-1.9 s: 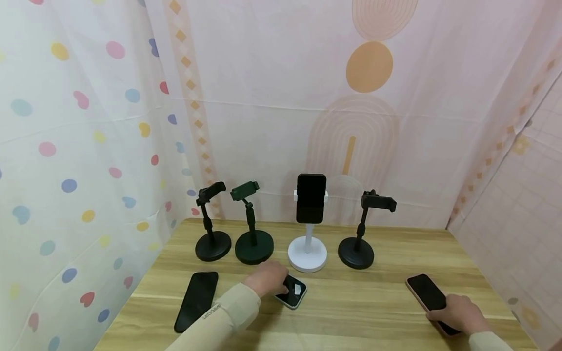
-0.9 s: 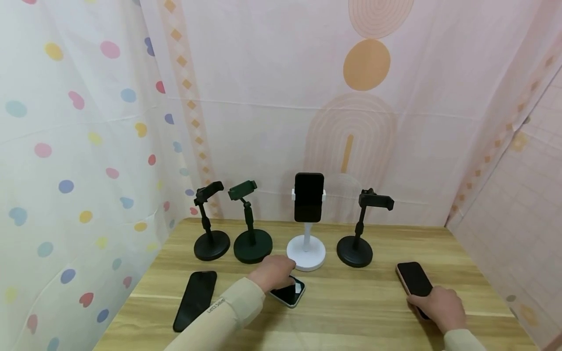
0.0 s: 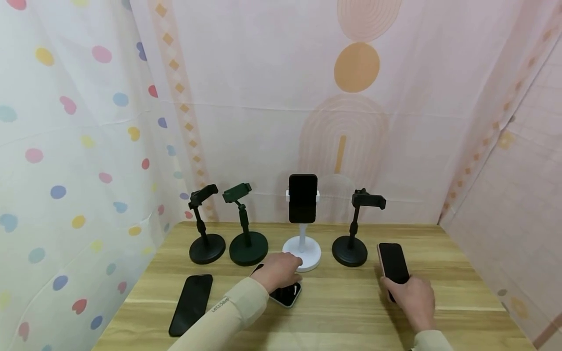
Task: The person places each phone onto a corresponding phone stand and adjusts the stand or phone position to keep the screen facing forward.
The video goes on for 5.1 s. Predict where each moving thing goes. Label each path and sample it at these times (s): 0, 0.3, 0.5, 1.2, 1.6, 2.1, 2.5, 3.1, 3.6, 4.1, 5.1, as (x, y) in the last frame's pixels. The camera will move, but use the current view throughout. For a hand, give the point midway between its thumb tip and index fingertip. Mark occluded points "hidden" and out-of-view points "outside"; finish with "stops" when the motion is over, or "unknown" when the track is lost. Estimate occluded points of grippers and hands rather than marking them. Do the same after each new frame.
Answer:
phone in a pink case: (395, 272) (395, 267) (396, 261) (400, 244) (404, 232) (399, 221) (386, 216) (372, 211) (367, 208) (369, 207) (371, 206)
left hand: (287, 272) (291, 269) (294, 265) (301, 258) (306, 251) (315, 241) (325, 228) (338, 202) stops
right hand: (379, 282) (376, 277) (376, 270) (379, 250) (382, 239) (379, 226) (367, 222) (354, 216) (349, 214) (348, 212) (354, 213)

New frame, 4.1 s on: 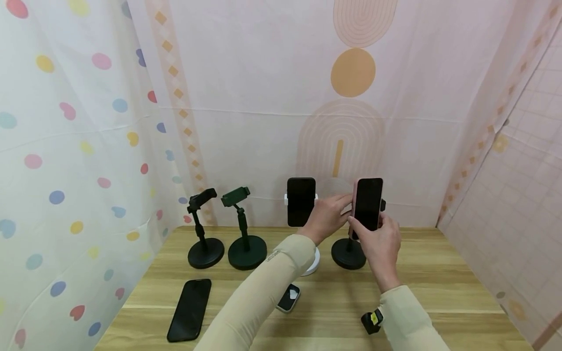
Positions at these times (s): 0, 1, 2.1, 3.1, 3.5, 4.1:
phone in a pink case: (367, 210) (369, 208) (368, 206) (361, 205) (357, 204) (357, 203)
right hand: (346, 215) (352, 216) (351, 212) (359, 192) (353, 193) (353, 194)

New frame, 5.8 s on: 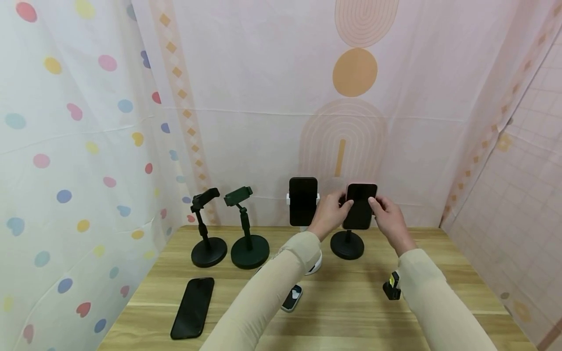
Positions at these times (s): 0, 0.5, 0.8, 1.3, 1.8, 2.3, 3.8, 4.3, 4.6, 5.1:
left hand: (339, 200) (339, 202) (337, 200) (333, 206) (331, 211) (328, 219) (304, 264) (290, 274) (282, 281) (272, 285)
right hand: (356, 195) (357, 197) (358, 200) (357, 208) (356, 213) (355, 221) (358, 266) (352, 283) (351, 293) (347, 302)

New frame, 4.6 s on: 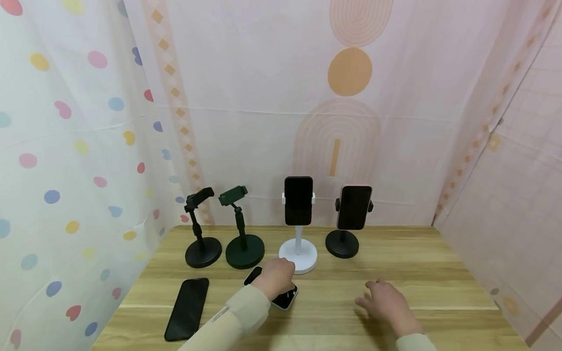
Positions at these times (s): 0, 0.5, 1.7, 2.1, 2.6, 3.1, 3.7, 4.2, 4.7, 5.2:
dark green phone stand: (241, 229) (241, 229) (241, 229) (241, 229) (241, 229) (242, 228) (242, 228) (247, 229) (252, 230) (266, 238)
left hand: (277, 280) (267, 285) (241, 266) (237, 254) (231, 243) (229, 225) (230, 222) (235, 222) (242, 225) (255, 234)
right hand: (346, 291) (343, 300) (339, 303) (339, 304) stops

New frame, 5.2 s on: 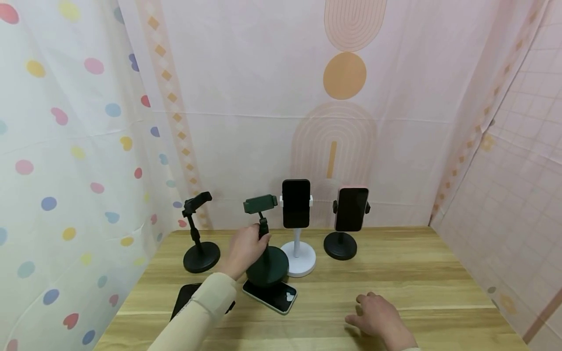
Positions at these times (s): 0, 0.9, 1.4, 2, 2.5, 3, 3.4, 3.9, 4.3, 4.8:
dark green phone stand: (264, 241) (302, 256) (325, 262) (340, 261) stops
left hand: (254, 237) (291, 251) (314, 257) (329, 254) (329, 250) (328, 251) (328, 251) (322, 261) (311, 272) (293, 280)

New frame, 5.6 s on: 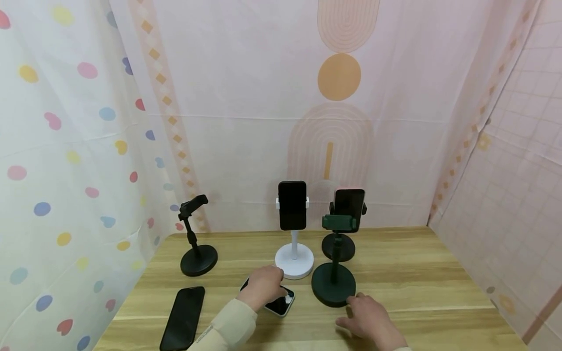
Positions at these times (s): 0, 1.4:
left hand: (270, 288) (234, 296)
right hand: (329, 311) (298, 300)

